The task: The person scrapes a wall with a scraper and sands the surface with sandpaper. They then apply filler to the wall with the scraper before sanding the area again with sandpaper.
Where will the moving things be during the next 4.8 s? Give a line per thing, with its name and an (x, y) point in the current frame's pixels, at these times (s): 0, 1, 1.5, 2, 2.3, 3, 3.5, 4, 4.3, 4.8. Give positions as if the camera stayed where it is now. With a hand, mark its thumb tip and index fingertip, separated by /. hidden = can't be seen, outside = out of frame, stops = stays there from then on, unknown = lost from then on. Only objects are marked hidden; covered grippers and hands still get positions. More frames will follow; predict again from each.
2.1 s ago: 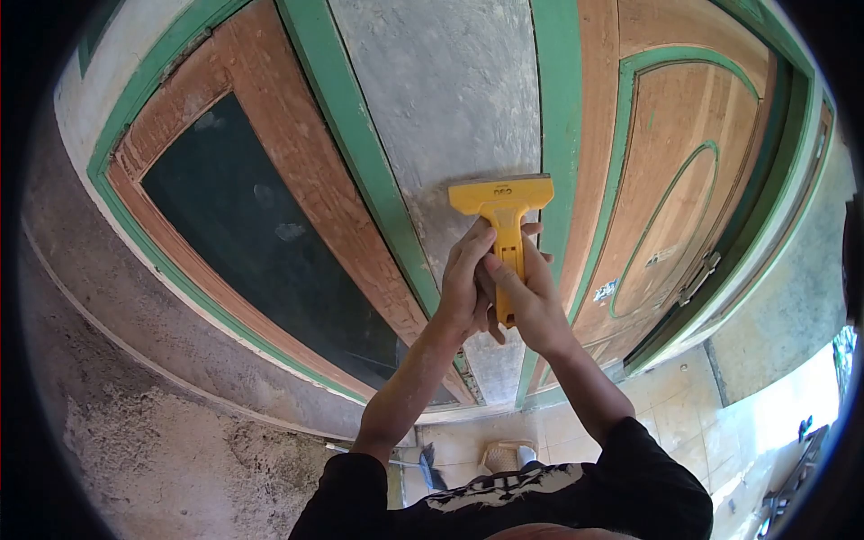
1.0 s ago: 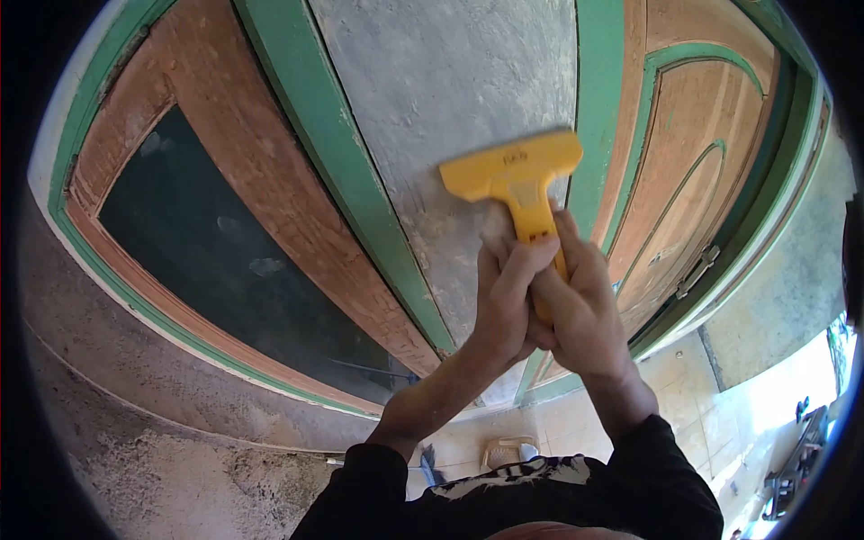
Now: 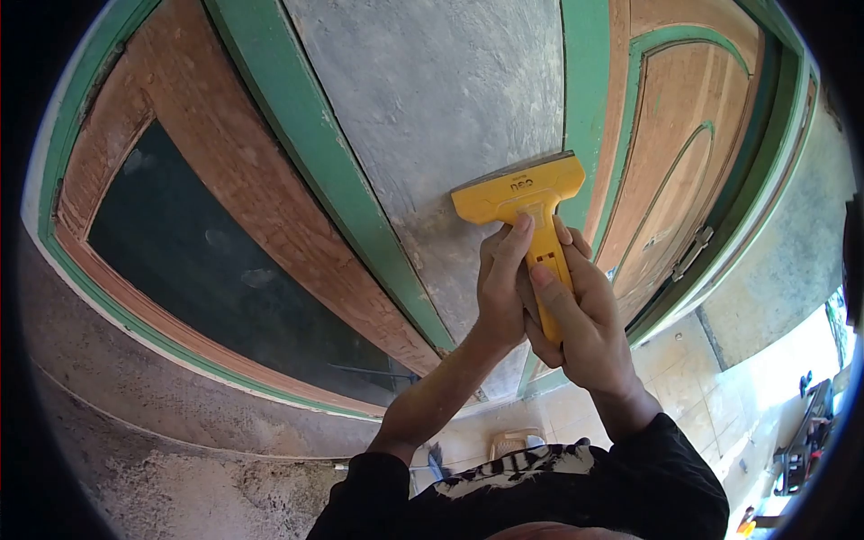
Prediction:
yellow scraper: (531, 211) (539, 198) (546, 206) (524, 180) (523, 288) (502, 319) (477, 364) (412, 403) (433, 402) (449, 380)
folded sandpaper sheet: hidden hidden hidden hidden hidden hidden hidden (509, 354) (491, 378) (420, 417)
left hand: (515, 214)/(562, 230) (520, 185)/(573, 222) (529, 189)/(569, 221) (505, 170)/(557, 197) (519, 289)/(531, 279) (511, 317)/(526, 308) (480, 372)/(493, 341) (405, 407)/(431, 384) (447, 403)/(455, 400) (469, 407)/(441, 388)
right hand: (542, 271)/(525, 246) (558, 249)/(543, 232) (560, 254)/(536, 231) (549, 229)/(536, 207) (540, 316)/(527, 323) (530, 326)/(510, 349) (521, 393)/(499, 375) (529, 370)/(518, 351) (504, 399)/(503, 365) (458, 441)/(432, 429)

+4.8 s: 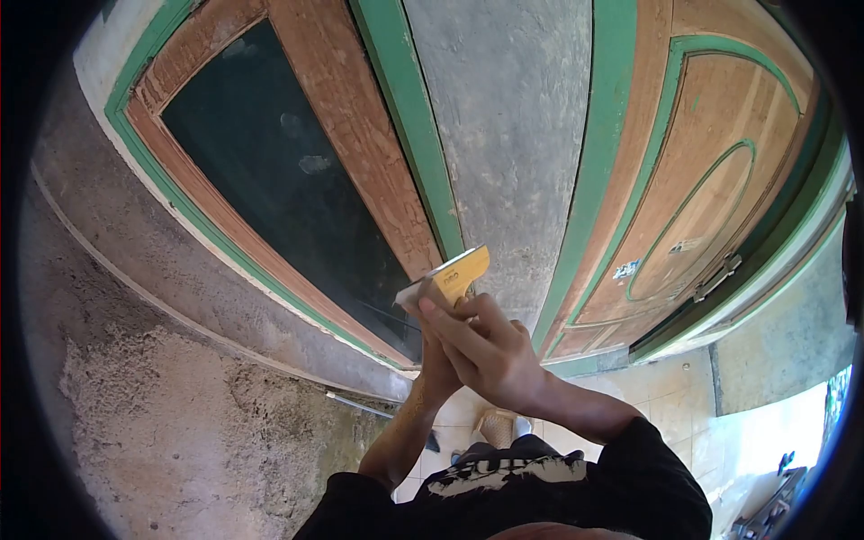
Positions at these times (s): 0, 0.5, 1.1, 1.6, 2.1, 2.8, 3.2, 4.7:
yellow scraper: (456, 282) (437, 309) (441, 301) (437, 313) (460, 312) (445, 283) (438, 287) (440, 305)
folded sandpaper sheet: (421, 296) (476, 260) (491, 252) (519, 278) (537, 258) (495, 303) (540, 258) (465, 264)
left hand: (468, 316)/(447, 287) (456, 313)/(456, 311) (459, 306)/(464, 317) (449, 316)/(445, 314) (465, 321)/(450, 295) (443, 300)/(434, 278) (438, 303)/(427, 279) (436, 319)/(434, 299)
right hand: (448, 334)/(428, 305) (485, 290)/(482, 254) (516, 277)/(508, 243) (521, 293)/(527, 259) (538, 268)/(546, 234) (516, 310)/(505, 292) (563, 262)/(539, 257) (491, 300)/(472, 273)

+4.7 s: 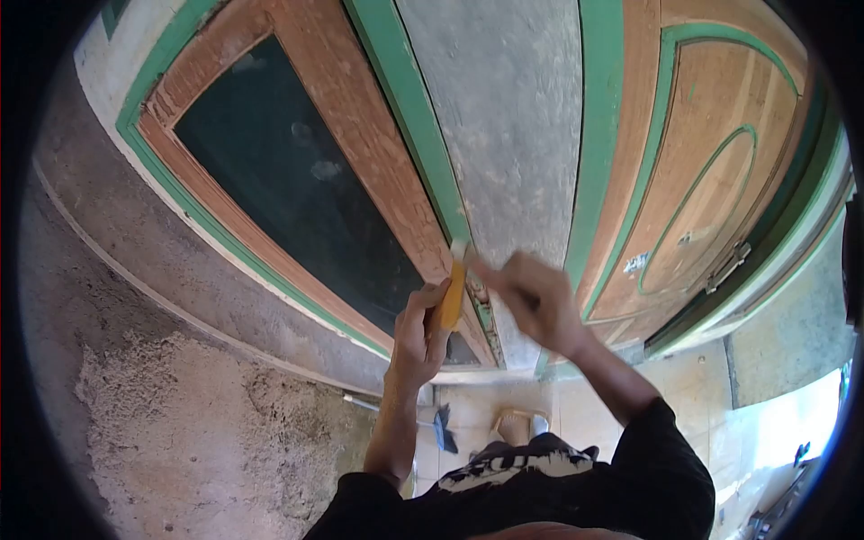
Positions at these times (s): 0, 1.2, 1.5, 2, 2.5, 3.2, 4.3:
yellow scraper: (451, 300) (416, 281) (419, 281) (418, 301) (373, 318) (359, 333) (352, 273)
folded sandpaper sheet: (473, 258) (503, 266) (485, 283) (478, 295) (428, 308) (405, 338) outside
left hand: (447, 313)/(445, 294) (455, 286)/(460, 283) (484, 292)/(462, 273) (470, 318)/(454, 299) (420, 333)/(401, 320) (405, 340)/(384, 339) (392, 275)/(380, 272)
right hand: (499, 291)/(479, 266) (527, 264)/(505, 255) (500, 302)/(490, 289) (487, 291)/(488, 287) (437, 305)/(447, 300) (403, 350)/(384, 328) (354, 30)/outside

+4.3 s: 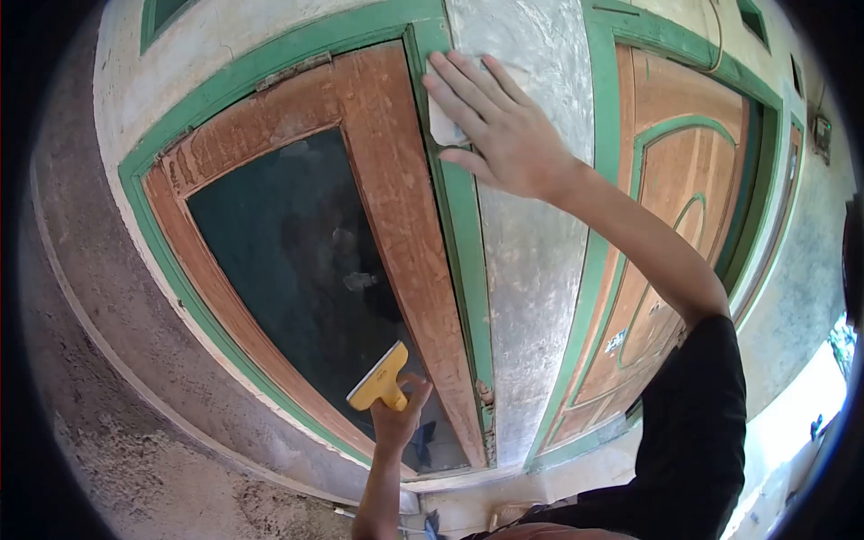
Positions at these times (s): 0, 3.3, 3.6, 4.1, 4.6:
yellow scraper: (383, 383) (337, 447) (336, 449) (369, 435) (403, 435)
left hand: (426, 383)/(413, 381) (377, 439)/(369, 447) (373, 442)/(368, 449) (411, 435)/(401, 443) (440, 433)/(436, 441)
right hand: (440, 147)/(431, 78) outside outside (333, 23)/(323, 0) outside

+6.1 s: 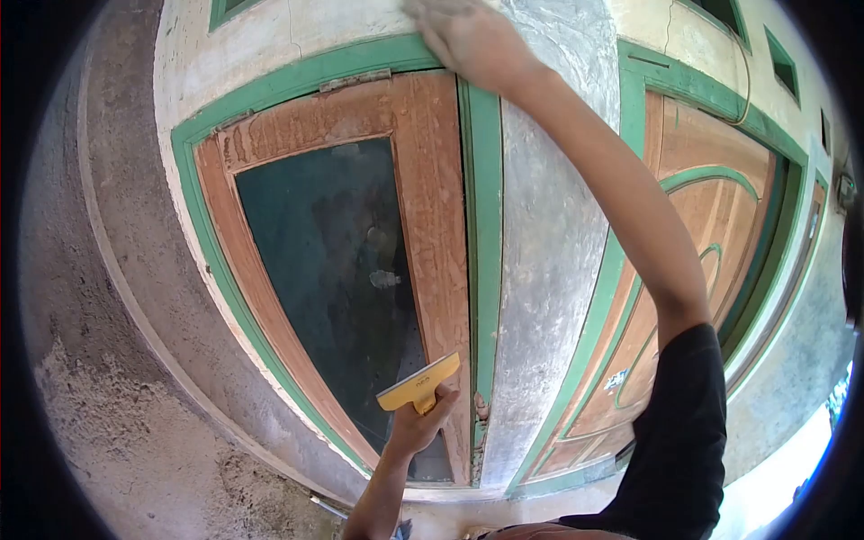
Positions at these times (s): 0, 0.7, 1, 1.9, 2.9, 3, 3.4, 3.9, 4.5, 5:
yellow scraper: (421, 390) (394, 393) (378, 387) (392, 403) (404, 387) (399, 386) (412, 377) (424, 380) (420, 398) (431, 389)
folded sandpaper sheet: (429, 13) outside outside hidden hidden (518, 77) (528, 187) (597, 99) (537, 352) (608, 182)
left hand: (454, 393)/(446, 400) (434, 398)/(425, 405) (422, 391)/(412, 395) (432, 406)/(424, 413) (447, 394)/(436, 395) (439, 390)/(428, 396) (454, 380)/(444, 388) (465, 382)/(452, 390) (454, 402)/(441, 409) (465, 395)/(451, 403)
right hand: (424, 23)/(420, 6) outside outside outside (515, 13)/outside (498, 103)/(492, 74) (512, 184)/(506, 156) (565, 107)/(564, 76) (527, 366)/(514, 355) (583, 195)/(590, 164)

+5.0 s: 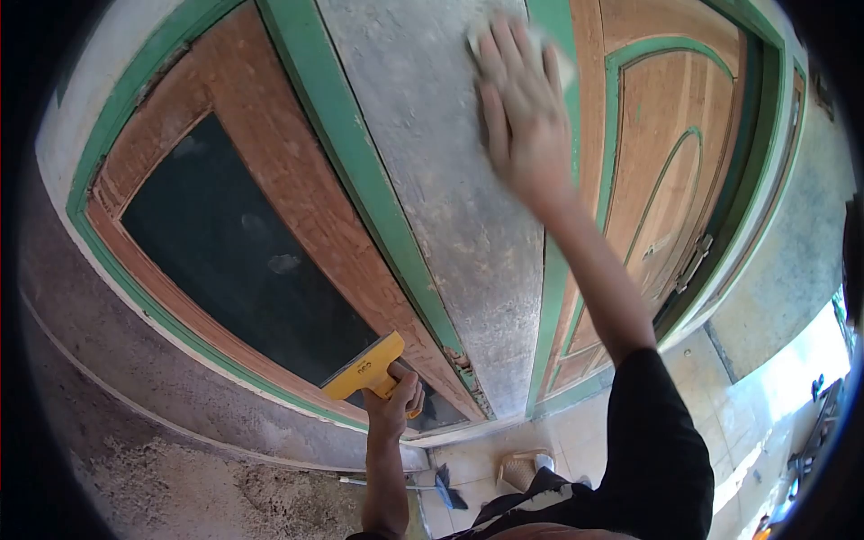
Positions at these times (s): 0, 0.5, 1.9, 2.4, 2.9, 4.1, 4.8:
yellow scraper: (371, 374) (388, 354) (300, 408) (293, 416) stops
folded sandpaper sheet: (520, 57) (528, 101) outside hidden hidden hidden outside
left hand: (413, 371)/(400, 383) (427, 355)/(415, 367) (339, 403)/(330, 416) (328, 411)/(322, 420) (337, 411)/(327, 418) (348, 419)/(339, 429) (345, 422)/(331, 422)
right hand: (485, 83)/(483, 38) (498, 137)/(494, 92) outside unknown

